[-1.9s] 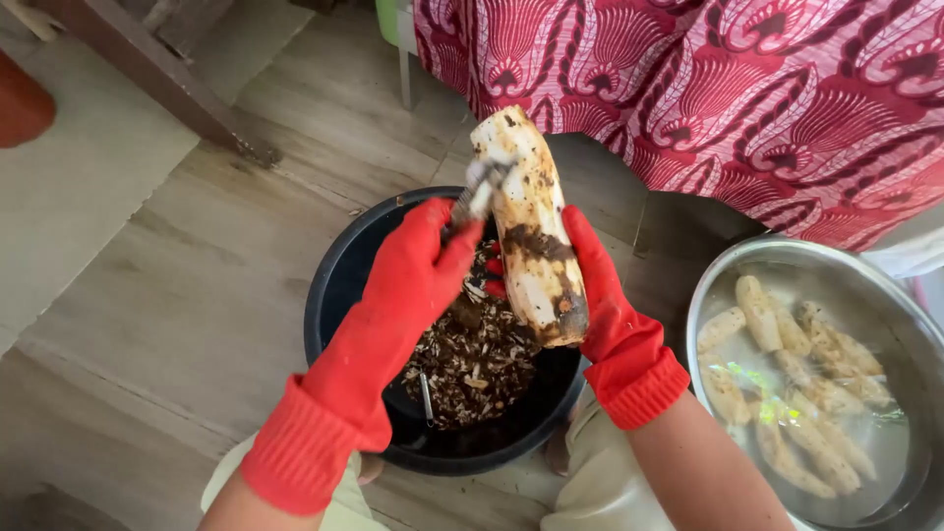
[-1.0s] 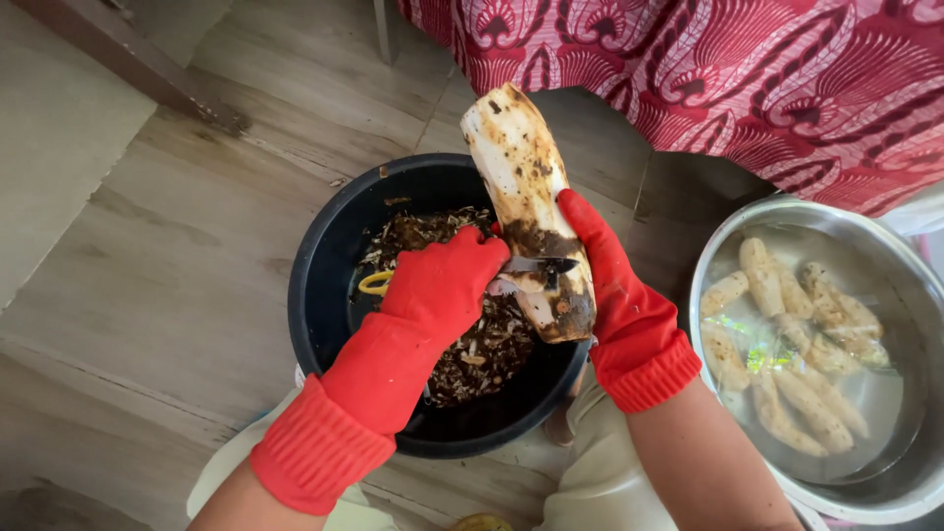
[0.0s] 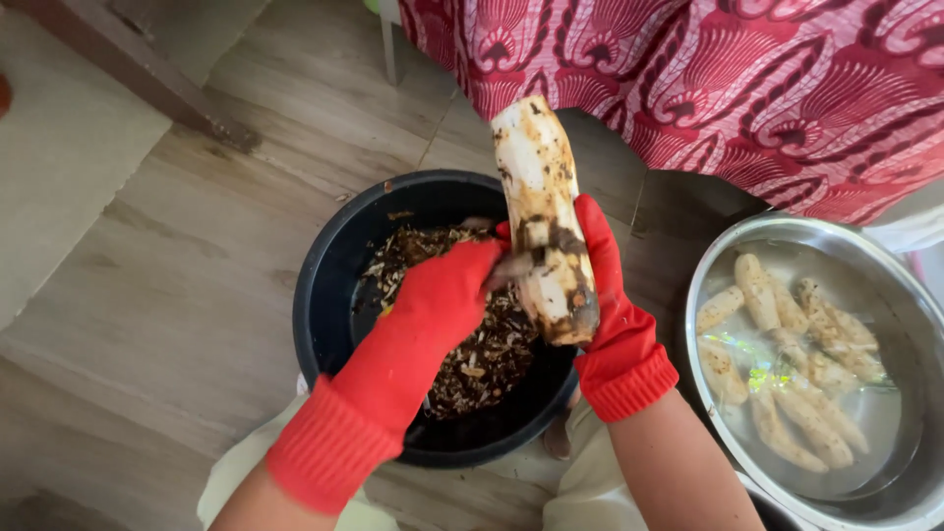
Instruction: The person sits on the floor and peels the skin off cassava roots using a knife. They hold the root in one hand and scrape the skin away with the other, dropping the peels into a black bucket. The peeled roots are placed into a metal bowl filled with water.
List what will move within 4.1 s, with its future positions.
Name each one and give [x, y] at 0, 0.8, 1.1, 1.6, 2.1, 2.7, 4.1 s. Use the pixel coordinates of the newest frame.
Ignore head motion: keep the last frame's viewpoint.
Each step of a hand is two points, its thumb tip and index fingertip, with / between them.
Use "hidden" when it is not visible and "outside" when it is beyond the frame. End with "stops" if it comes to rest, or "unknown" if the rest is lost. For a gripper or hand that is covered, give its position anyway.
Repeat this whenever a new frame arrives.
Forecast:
large partly peeled cassava root: [546, 221] [556, 227] [543, 233] [535, 236] [542, 235] [552, 241] [549, 249]
yellow-handled peeling knife: [499, 273] [502, 280] [491, 220] [489, 242] [497, 306] [496, 295] [508, 291]
left hand: [489, 281]/[498, 269] [485, 282]/[491, 287] [481, 251]/[489, 233] [472, 254]/[467, 238] [481, 297]/[483, 295] [478, 306]/[493, 285] [488, 284]/[509, 277]
right hand: [591, 216]/[520, 220] [603, 219]/[532, 207] [593, 219]/[517, 224] [598, 204]/[516, 213] [594, 210]/[523, 208] [597, 211]/[529, 203] [581, 209]/[510, 222]

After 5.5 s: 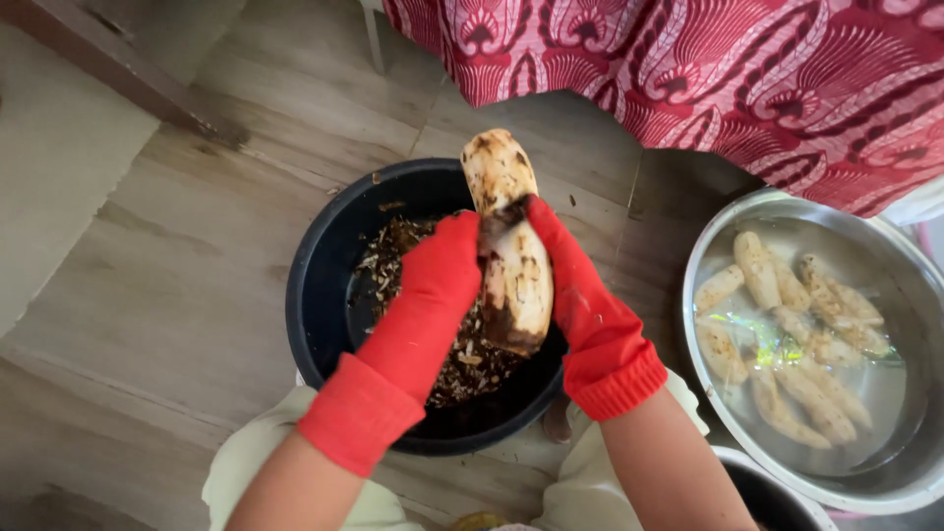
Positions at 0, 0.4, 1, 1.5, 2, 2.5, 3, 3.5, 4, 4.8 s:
large partly peeled cassava root: [512, 245] [511, 237] [499, 262] [491, 260] [485, 272] [493, 277] [496, 274] [480, 273] [482, 250] [480, 246]
yellow-handled peeling knife: [488, 232] [486, 275] [464, 237] [449, 207] [440, 224] [449, 233] [457, 245] [406, 200] [439, 343] [418, 335]
left hand: [468, 250]/[478, 223] [457, 269]/[479, 257] [440, 247]/[444, 240] [433, 229]/[434, 193] [415, 238]/[428, 201] [427, 251]/[441, 216] [427, 252]/[430, 243] [403, 234]/[395, 206] [505, 268]/[481, 263] [460, 227]/[462, 221]
right hand: [526, 199]/[483, 221] [535, 195]/[471, 217] [526, 205]/[467, 221] [487, 255]/[491, 218] [457, 305]/[480, 220] [455, 310]/[486, 220] [457, 303]/[500, 218] [460, 317]/[493, 218] [499, 213]/[488, 189] [462, 277]/[464, 217]

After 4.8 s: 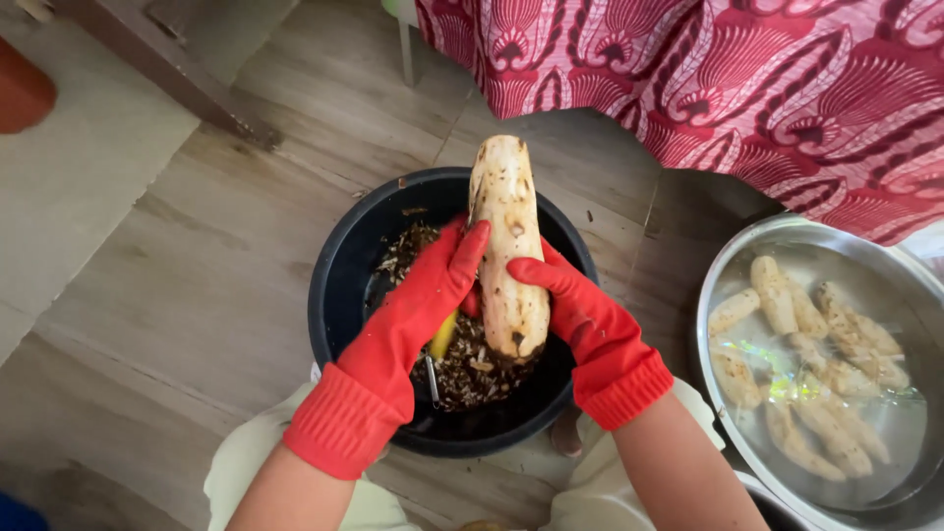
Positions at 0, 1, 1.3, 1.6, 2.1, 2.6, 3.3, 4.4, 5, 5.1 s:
large partly peeled cassava root: [510, 243] [504, 272] [502, 272] [507, 269] [518, 250] [564, 210] [556, 223] [556, 226] [578, 192] [587, 189]
yellow-handled peeling knife: [445, 324] [457, 228] [450, 220] [461, 227] [429, 231] [511, 302] [520, 293] [478, 324] [506, 268] [510, 271]
left hand: [495, 222]/[493, 220] [478, 240]/[447, 181] [475, 224]/[463, 187] [485, 236]/[458, 186] [454, 205]/[437, 189] [529, 321]/[519, 243] [545, 308]/[520, 243] [519, 247]/[513, 237] [545, 280]/[517, 218] [529, 273]/[516, 224]
right hand: [494, 270]/[496, 216] [465, 315]/[503, 229] [468, 318]/[508, 230] [475, 312]/[521, 224] [481, 281]/[517, 224] [611, 185]/[533, 204] [579, 188]/[535, 206] [591, 192]/[526, 210] [598, 195]/[537, 191] [611, 193]/[551, 191]

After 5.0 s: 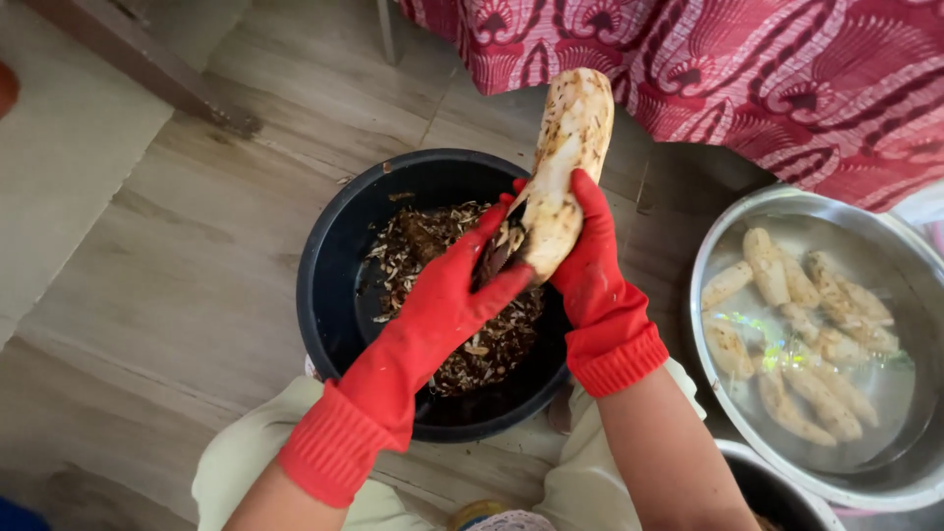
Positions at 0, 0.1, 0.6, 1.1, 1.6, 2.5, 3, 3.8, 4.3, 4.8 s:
large partly peeled cassava root: [565, 173] [574, 169] [575, 179] [575, 177] [572, 177] [568, 179] [569, 179] [594, 176] [589, 172] [566, 182]
yellow-handled peeling knife: [494, 255] [498, 258] [519, 291] [514, 244] [529, 253] [525, 242] [524, 286] [543, 290] [494, 298] [530, 290]
left hand: [533, 266]/[503, 203] [517, 259]/[502, 209] [545, 305]/[521, 222] [531, 238]/[525, 224] [550, 270]/[521, 201] [539, 240]/[519, 205] [547, 298]/[536, 217] [559, 313]/[541, 223] [532, 230]/[548, 187] [547, 308]/[530, 222]
right hand: [585, 175]/[523, 173] [599, 171]/[537, 173] [604, 166]/[542, 179] [614, 171]/[546, 179] [608, 165]/[541, 179] [610, 170]/[537, 182] [618, 168]/[534, 162] [642, 169]/[562, 153] [635, 170]/[562, 152] [594, 173]/[536, 191]

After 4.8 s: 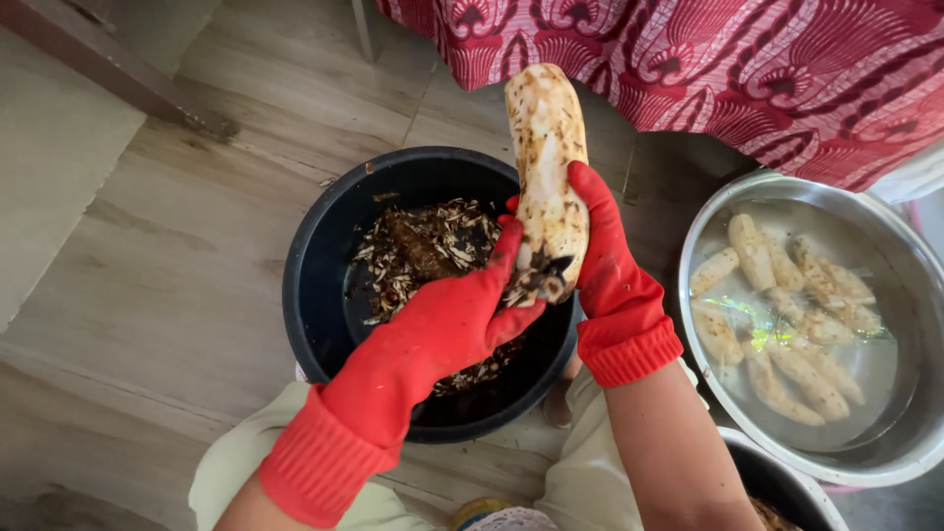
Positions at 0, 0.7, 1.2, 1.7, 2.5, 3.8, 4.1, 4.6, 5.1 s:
large partly peeled cassava root: [549, 180] [538, 181] [554, 169] [600, 160] [611, 169] [597, 193] [583, 192] [573, 198] [575, 197]
yellow-handled peeling knife: [516, 291] [507, 258] [508, 302] [497, 235] [486, 225] [486, 208] [513, 230] [515, 241] [509, 231]
left hand: [534, 308]/[514, 221] [528, 256]/[505, 205] [531, 307]/[504, 223] [534, 240]/[466, 182] [516, 210]/[468, 172] [515, 207]/[483, 165] [544, 238]/[487, 167] [543, 248]/[487, 172] [537, 235]/[492, 170]
right hand: [576, 170]/[519, 190] [575, 165]/[507, 182] [589, 158]/[528, 180] [590, 171]/[553, 145] [559, 189]/[570, 141] [593, 177]/[547, 158] [601, 174]/[551, 163] [593, 173]/[536, 173] [599, 173]/[536, 170]

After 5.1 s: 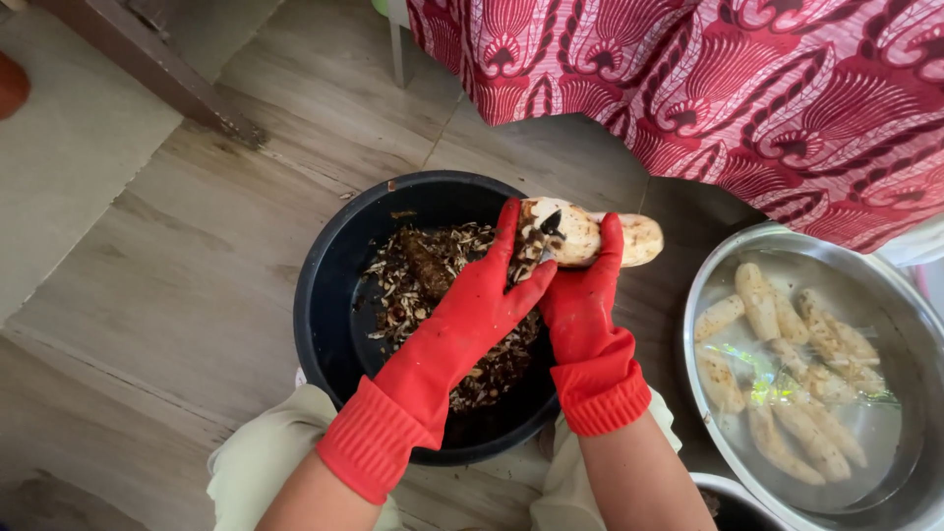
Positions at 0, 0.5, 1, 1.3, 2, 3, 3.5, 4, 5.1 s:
large partly peeled cassava root: [590, 235] [608, 228] [630, 209] [622, 196] [520, 308] [515, 393] [523, 384] [522, 394] [527, 407]
yellow-handled peeling knife: [525, 261] [517, 247] [475, 298] [467, 303] [392, 258] [473, 309] [491, 336] [484, 343] [464, 337]
left hand: [552, 268]/[514, 202] [542, 248]/[512, 216] [514, 242]/[505, 230] [479, 221]/[507, 235] [431, 232]/[437, 174] [495, 326]/[490, 282] [506, 348]/[491, 291] [502, 340]/[490, 294] [491, 347]/[498, 303]
right hand: [616, 214]/[555, 205] [617, 210]/[567, 199] [590, 206]/[581, 191] [624, 213]/[588, 173] [541, 292]/[478, 268] [471, 385]/[515, 303] [475, 381]/[521, 303] [483, 390]/[515, 311] [539, 379]/[502, 353]

